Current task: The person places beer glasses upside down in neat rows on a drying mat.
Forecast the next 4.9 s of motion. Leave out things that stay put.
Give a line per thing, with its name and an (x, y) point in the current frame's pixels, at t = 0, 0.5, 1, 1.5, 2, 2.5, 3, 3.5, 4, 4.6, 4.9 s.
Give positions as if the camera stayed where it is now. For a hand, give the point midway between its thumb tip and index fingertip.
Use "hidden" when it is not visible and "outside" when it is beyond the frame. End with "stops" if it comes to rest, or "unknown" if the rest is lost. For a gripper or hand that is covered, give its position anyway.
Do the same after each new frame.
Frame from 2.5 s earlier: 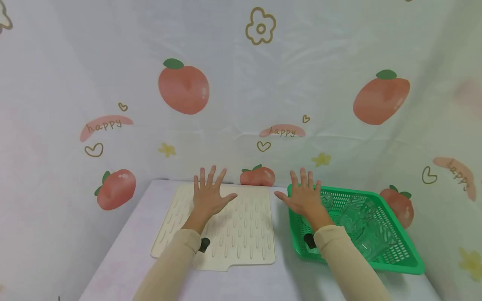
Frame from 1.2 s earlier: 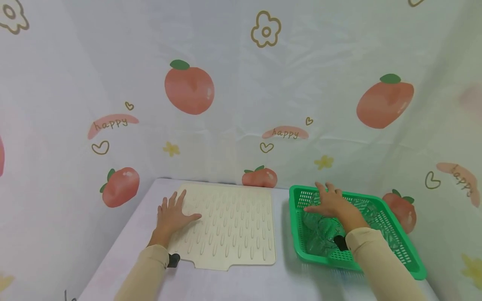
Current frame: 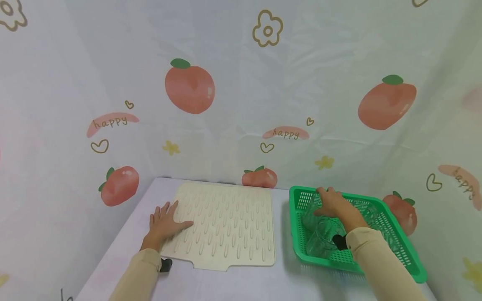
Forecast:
clear ribbed beer glass: (314, 212) (316, 204) (316, 193) (305, 183) (284, 182) (264, 180) (248, 182) (235, 183) (221, 187) (214, 190) (211, 191)
left hand: (181, 213) (181, 213) (181, 214) (181, 215) (180, 214) (181, 214) (181, 214) (181, 214) (181, 214) (178, 211) (174, 198)
right hand: (315, 203) (318, 196) (319, 185) (313, 178) (297, 178) (280, 179) (263, 182) (247, 184) (235, 188) (224, 191) (222, 192)

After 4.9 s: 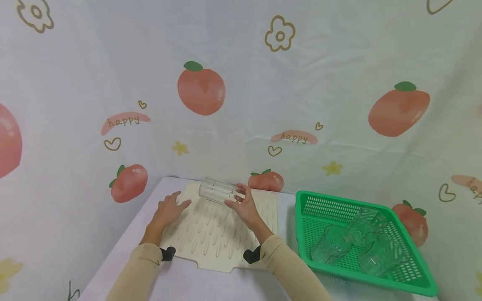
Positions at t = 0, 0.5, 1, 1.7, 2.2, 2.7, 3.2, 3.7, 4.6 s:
clear ribbed beer glass: (219, 191) (214, 194) (211, 197) (210, 199) (209, 200) (210, 200) (215, 196) (214, 194) (202, 192)
left hand: (182, 198) (190, 184) (196, 189) (200, 191) (205, 193) (195, 185) (180, 206) (181, 215) (182, 215)
right hand: (229, 193) (224, 196) (221, 199) (217, 204) (213, 208) (214, 207) (215, 203) (210, 203) (202, 197)

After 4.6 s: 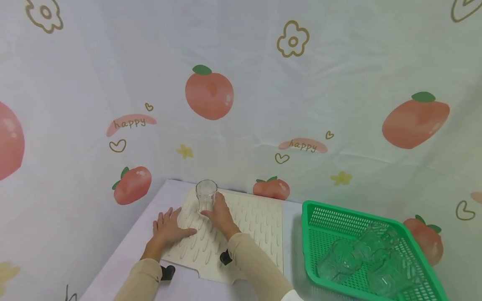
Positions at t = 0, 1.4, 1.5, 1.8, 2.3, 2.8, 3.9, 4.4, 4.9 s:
right hand: (206, 202) (213, 200) (214, 199) (218, 201) (228, 198) (246, 202) (293, 217) (317, 232) (328, 246)

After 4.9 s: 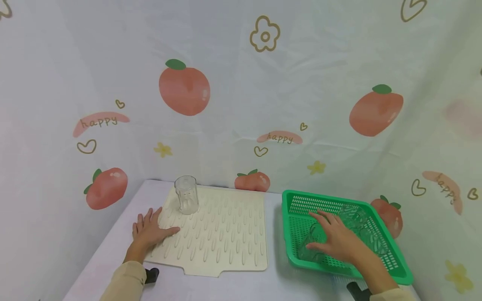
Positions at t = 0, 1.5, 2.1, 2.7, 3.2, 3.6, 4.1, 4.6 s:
clear ribbed beer glass: (313, 243) (314, 236) (316, 225) (308, 212) (293, 206) (279, 205) (268, 203) (258, 202)
right hand: (307, 231) (311, 228) (316, 218) (315, 207) (300, 201) (288, 199) (275, 199) (265, 198)

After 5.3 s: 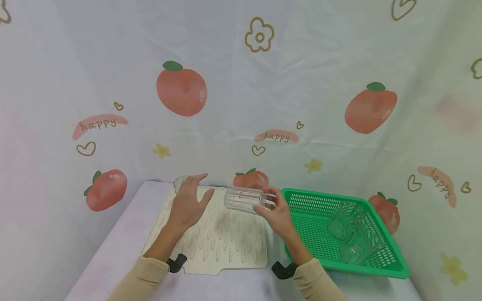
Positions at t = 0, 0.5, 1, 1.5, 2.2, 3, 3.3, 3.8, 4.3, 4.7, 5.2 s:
clear ribbed beer glass: (247, 200) (239, 203) (236, 203) (234, 207) (230, 210) (231, 190) (236, 187) (237, 192) (237, 196) stops
left hand: (206, 184) (220, 193) (223, 197) (224, 201) (228, 209) (203, 190) (184, 187) (166, 207) (166, 216) stops
right hand: (257, 199) (248, 204) (244, 205) (237, 210) (232, 216) (228, 196) (231, 192) (232, 196) (233, 200) stops

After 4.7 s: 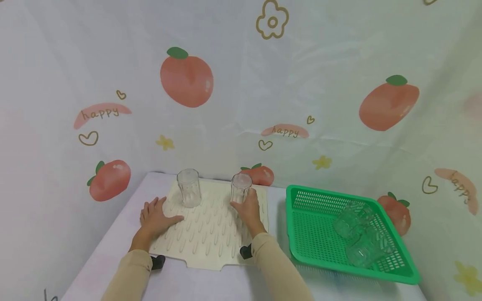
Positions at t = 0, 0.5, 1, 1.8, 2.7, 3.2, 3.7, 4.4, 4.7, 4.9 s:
right hand: (237, 197) (236, 197) (240, 192) (244, 184) (293, 180) (319, 188) (342, 202) (350, 208) (350, 206) (350, 202)

